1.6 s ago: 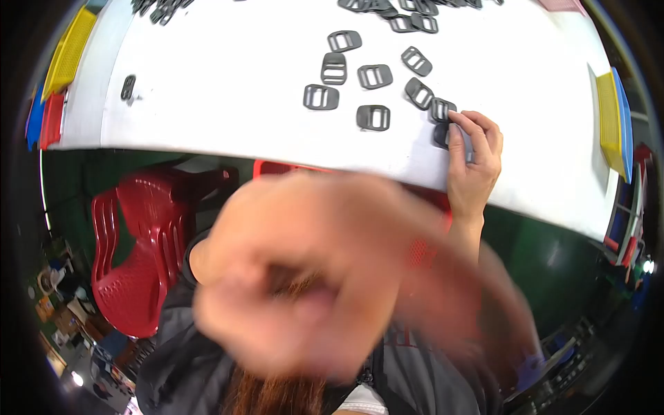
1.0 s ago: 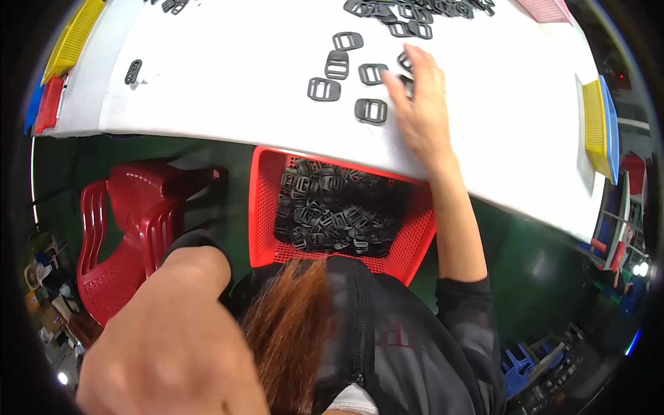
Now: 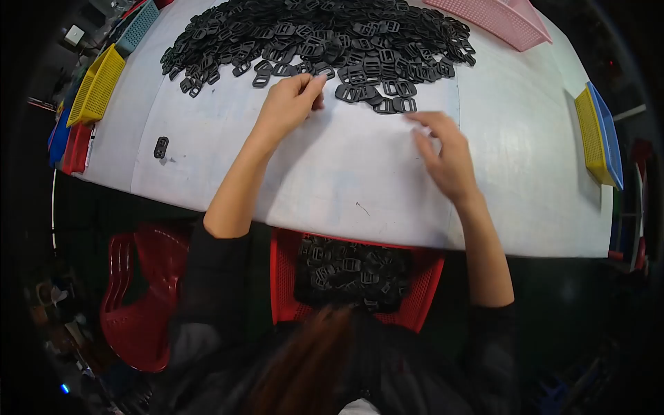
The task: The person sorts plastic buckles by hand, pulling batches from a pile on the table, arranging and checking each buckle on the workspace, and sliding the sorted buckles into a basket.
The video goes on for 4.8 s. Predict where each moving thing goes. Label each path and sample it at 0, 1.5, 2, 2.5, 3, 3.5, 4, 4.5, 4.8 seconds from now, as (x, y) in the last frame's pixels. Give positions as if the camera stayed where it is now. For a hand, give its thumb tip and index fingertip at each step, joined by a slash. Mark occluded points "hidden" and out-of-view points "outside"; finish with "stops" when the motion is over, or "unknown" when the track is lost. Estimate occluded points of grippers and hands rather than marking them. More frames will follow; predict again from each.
black plastic buckle: hidden (362, 191) (366, 204) stops
black plastic buckle: hidden (344, 176) (341, 191) stops
black plastic buckle: hidden (356, 151) (356, 151) (340, 145) stops
black plastic buckle: hidden (373, 163) (374, 161) (355, 166) stops
black plastic buckle: hidden (387, 153) (387, 153) (390, 148) (392, 143) (381, 136) stops
black plastic buckle: hidden hidden hidden hidden (422, 174) (426, 175) (421, 195) stops
black plastic buckle: hidden hidden hidden hidden (408, 156) (413, 157) (412, 157) (421, 149) (414, 155)
left hand: (327, 88)/(322, 96) (334, 187)/(343, 169) (340, 176)/(345, 159) (334, 142)/(337, 128) (385, 148)/(391, 133) (397, 185)/(405, 169) (383, 163)/(389, 154) (328, 154)/(333, 146) (315, 149)/(320, 139)
right hand: (418, 143)/(411, 125) (385, 201)/(375, 186) (381, 190)/(374, 177) (379, 155)/(377, 147) (420, 161)/(425, 154) (423, 190)/(426, 171) (423, 174)/(423, 163) (425, 156)/(425, 146) (444, 166)/(440, 153)

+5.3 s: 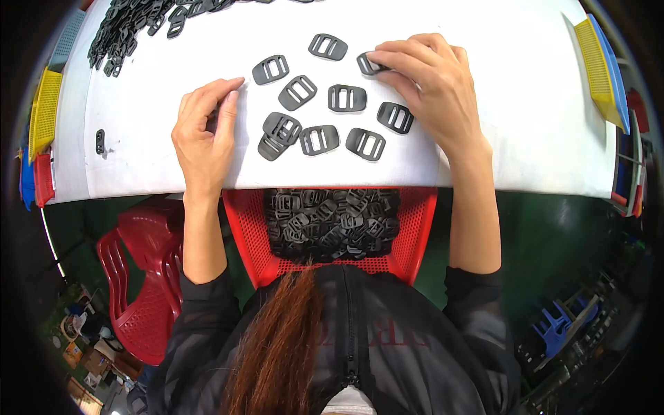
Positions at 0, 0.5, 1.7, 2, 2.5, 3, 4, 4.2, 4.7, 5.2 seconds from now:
left hand: (230, 94)/(237, 81) (243, 88)/(239, 59) (399, 35)/(399, 36) (397, 34)/(397, 34) (382, 55)/(385, 44) (301, 104)/(312, 80) (345, 91)/(370, 68) (338, 85)/(363, 63) (337, 85)/(361, 64) (349, 114)/(360, 89)
right hand: (387, 71)/(382, 56) (401, 57)/(398, 31) outside outside outside outside outside outside outside (380, 106)/(387, 71)

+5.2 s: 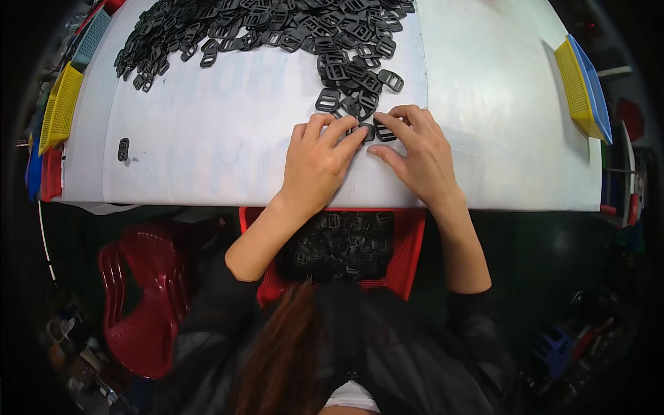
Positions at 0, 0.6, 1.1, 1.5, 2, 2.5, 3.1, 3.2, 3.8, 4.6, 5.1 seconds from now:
black plastic buckle: (385, 129) (377, 169) (377, 169) (377, 169) (377, 169) hidden hidden hidden hidden hidden hidden
black plastic buckle: (363, 133) (332, 171) (332, 171) (332, 171) (332, 171) hidden hidden hidden hidden hidden hidden
black plastic buckle: hidden (371, 106) (365, 159) (365, 159) (365, 159) hidden hidden hidden hidden hidden hidden
black plastic buckle: hidden (343, 110) (326, 145) (326, 145) (326, 145) hidden hidden hidden hidden hidden hidden
black plastic buckle: hidden hidden (387, 95) (380, 138) (380, 141) hidden hidden hidden hidden hidden hidden
black plastic buckle: hidden hidden (330, 110) (318, 132) (316, 128) hidden hidden hidden hidden hidden hidden
black plastic buckle: hidden hidden hidden hidden hidden hidden (358, 112) (358, 112) (361, 113) (368, 127) (357, 144)
black plastic buckle: hidden hidden hidden hidden hidden hidden hidden hidden (391, 140) (387, 174) (387, 174)
black plastic buckle: hidden hidden hidden hidden hidden hidden hidden hidden (376, 126) (390, 136) (384, 148)
left hand: (353, 148)/(362, 128) (340, 125)/(342, 103) (331, 126)/(331, 106) (307, 125)/(312, 113) (312, 131)/(319, 115) (339, 116)/(341, 98) (307, 160)/(313, 142) (304, 159)/(308, 143) (341, 121)/(359, 105) (330, 131)/(336, 112) (341, 138)/(352, 124)
right hand: (377, 142)/(383, 114) (372, 122)/(366, 101) (383, 108)/(389, 93) (392, 126)/(387, 119) (391, 137)/(380, 130) (373, 141)/(366, 128) (377, 147)/(373, 131) (382, 150)/(378, 135) (390, 156)/(400, 135) (383, 147)/(398, 127) (400, 146)/(400, 133)

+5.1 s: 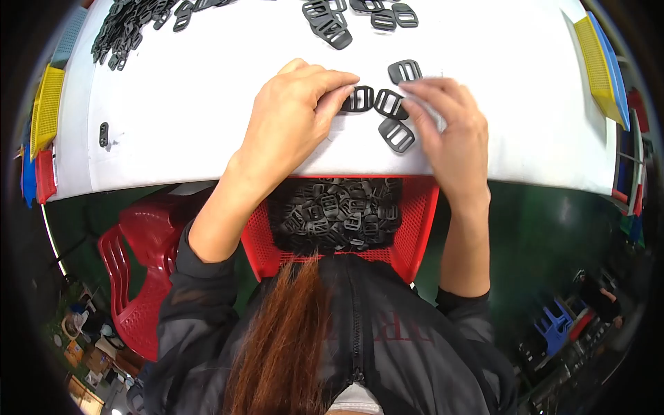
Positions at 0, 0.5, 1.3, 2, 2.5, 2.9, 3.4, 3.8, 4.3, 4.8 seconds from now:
black plastic buckle: (312, 115) (312, 115) (312, 115) (312, 115) (303, 104) (308, 121) hidden hidden hidden hidden
black plastic buckle: (358, 99) (352, 100) (352, 100) (352, 100) (350, 102) (348, 120) (348, 120) hidden hidden hidden
black plastic buckle: (405, 72) (405, 72) (405, 72) (405, 72) (405, 72) (405, 72) (405, 72) (419, 133) (423, 133) (390, 141)
black plastic buckle: hidden hidden (379, 70) (334, 66) (335, 78) (335, 78) (331, 84) hidden hidden hidden
black plastic buckle: hidden hidden (318, 51) (260, 76) hidden hidden hidden (259, 101) (259, 101) hidden
black plastic buckle: hidden hidden hidden hidden (367, 64) (372, 68) (355, 57) (360, 58) (366, 59) (366, 59)
black plastic buckle: (405, 16) (405, 16) (407, 13) (408, 38) (409, 57) stops
left hand: (338, 91)/(351, 74) (335, 53)/(353, 33) (311, 44)/(314, 32) (269, 89)/(258, 70) (292, 119)/(278, 103) (304, 84)/(288, 61) (313, 85)/(319, 62) (381, 106)/(387, 85) (384, 154)/(399, 130) (324, 65)/(337, 40)
right hand: (412, 101)/(411, 85) (408, 53)/(405, 34) (409, 24)/(413, 14) (347, 78)/(346, 60) (354, 119)/(357, 96) (372, 80)/(379, 48) (369, 68)/(366, 40) (421, 133)/(426, 117) (416, 139)/(430, 122) (418, 135)/(411, 110)

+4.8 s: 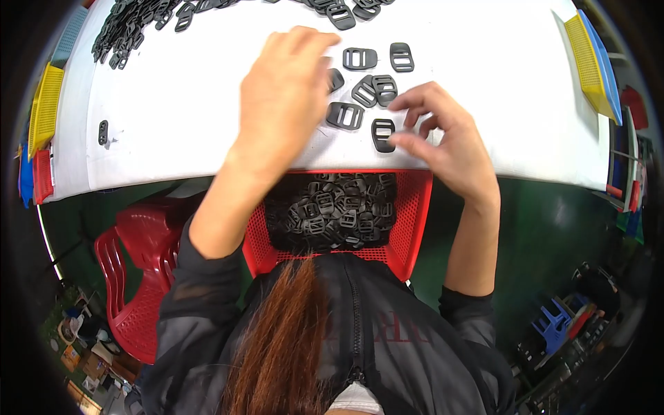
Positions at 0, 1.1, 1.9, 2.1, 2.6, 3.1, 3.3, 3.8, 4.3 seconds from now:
black plastic buckle: hidden hidden (344, 110) (345, 109) (333, 139) stops
black plastic buckle: hidden hidden (314, 83) (323, 81) (304, 129) stops
black plastic buckle: hidden hidden (310, 45) (310, 45) (310, 45) (275, 94) (265, 102) stops
black plastic buckle: hidden hidden (286, 40) (286, 40) (286, 40) (286, 40) (286, 40) (250, 61) (250, 61)
black plastic buckle: hidden hidden (338, 46) (338, 46) (338, 46) (319, 50) (312, 51) (308, 72) (308, 72)
left hand: (320, 62)/(333, 39) (296, 14)/outside (291, 114)/(291, 97) (315, 101)/(321, 77) (298, 91)/(303, 71) (269, 80)/(273, 69) (267, 62)/(268, 43) (245, 55)/(249, 40) (249, 408)/outside
right hand: (411, 129)/(403, 105) (420, 7)/outside (415, 66)/(390, 52) (342, 119)/(354, 89) (347, 100)/(349, 85) (351, 44)/(352, 35) (328, 45)/(332, 43) (331, 45)/(341, 35) (342, 29)/(346, 15)

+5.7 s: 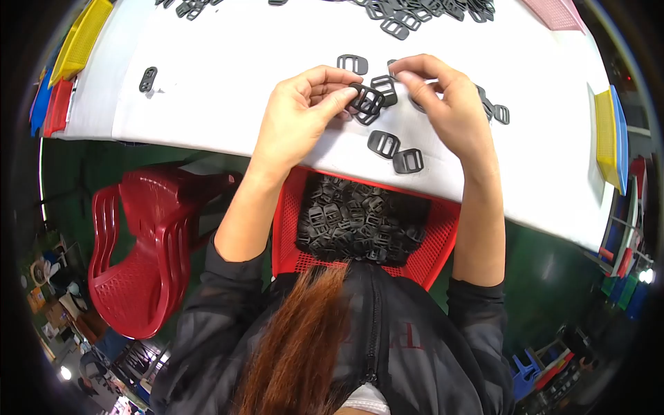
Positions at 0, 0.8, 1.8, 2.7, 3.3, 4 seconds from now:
black plastic buckle: (364, 100) (231, 69) stops
black plastic buckle: hidden hidden (417, 130) (405, 140) (397, 148) (397, 148)
black plastic buckle: hidden hidden (460, 147) (446, 168) stops
left hand: (353, 93)/(359, 82) (335, 68)/(352, 60) (422, 123)/(430, 114) (436, 97)/(451, 95) (465, 105)/(479, 91) (483, 80)/(484, 70)
right hand: (407, 80)/(397, 73) (422, 99)/(393, 89) (461, 153)/(467, 138) (470, 137)/(470, 129) (492, 117)/(493, 112) (499, 109)/(497, 102)

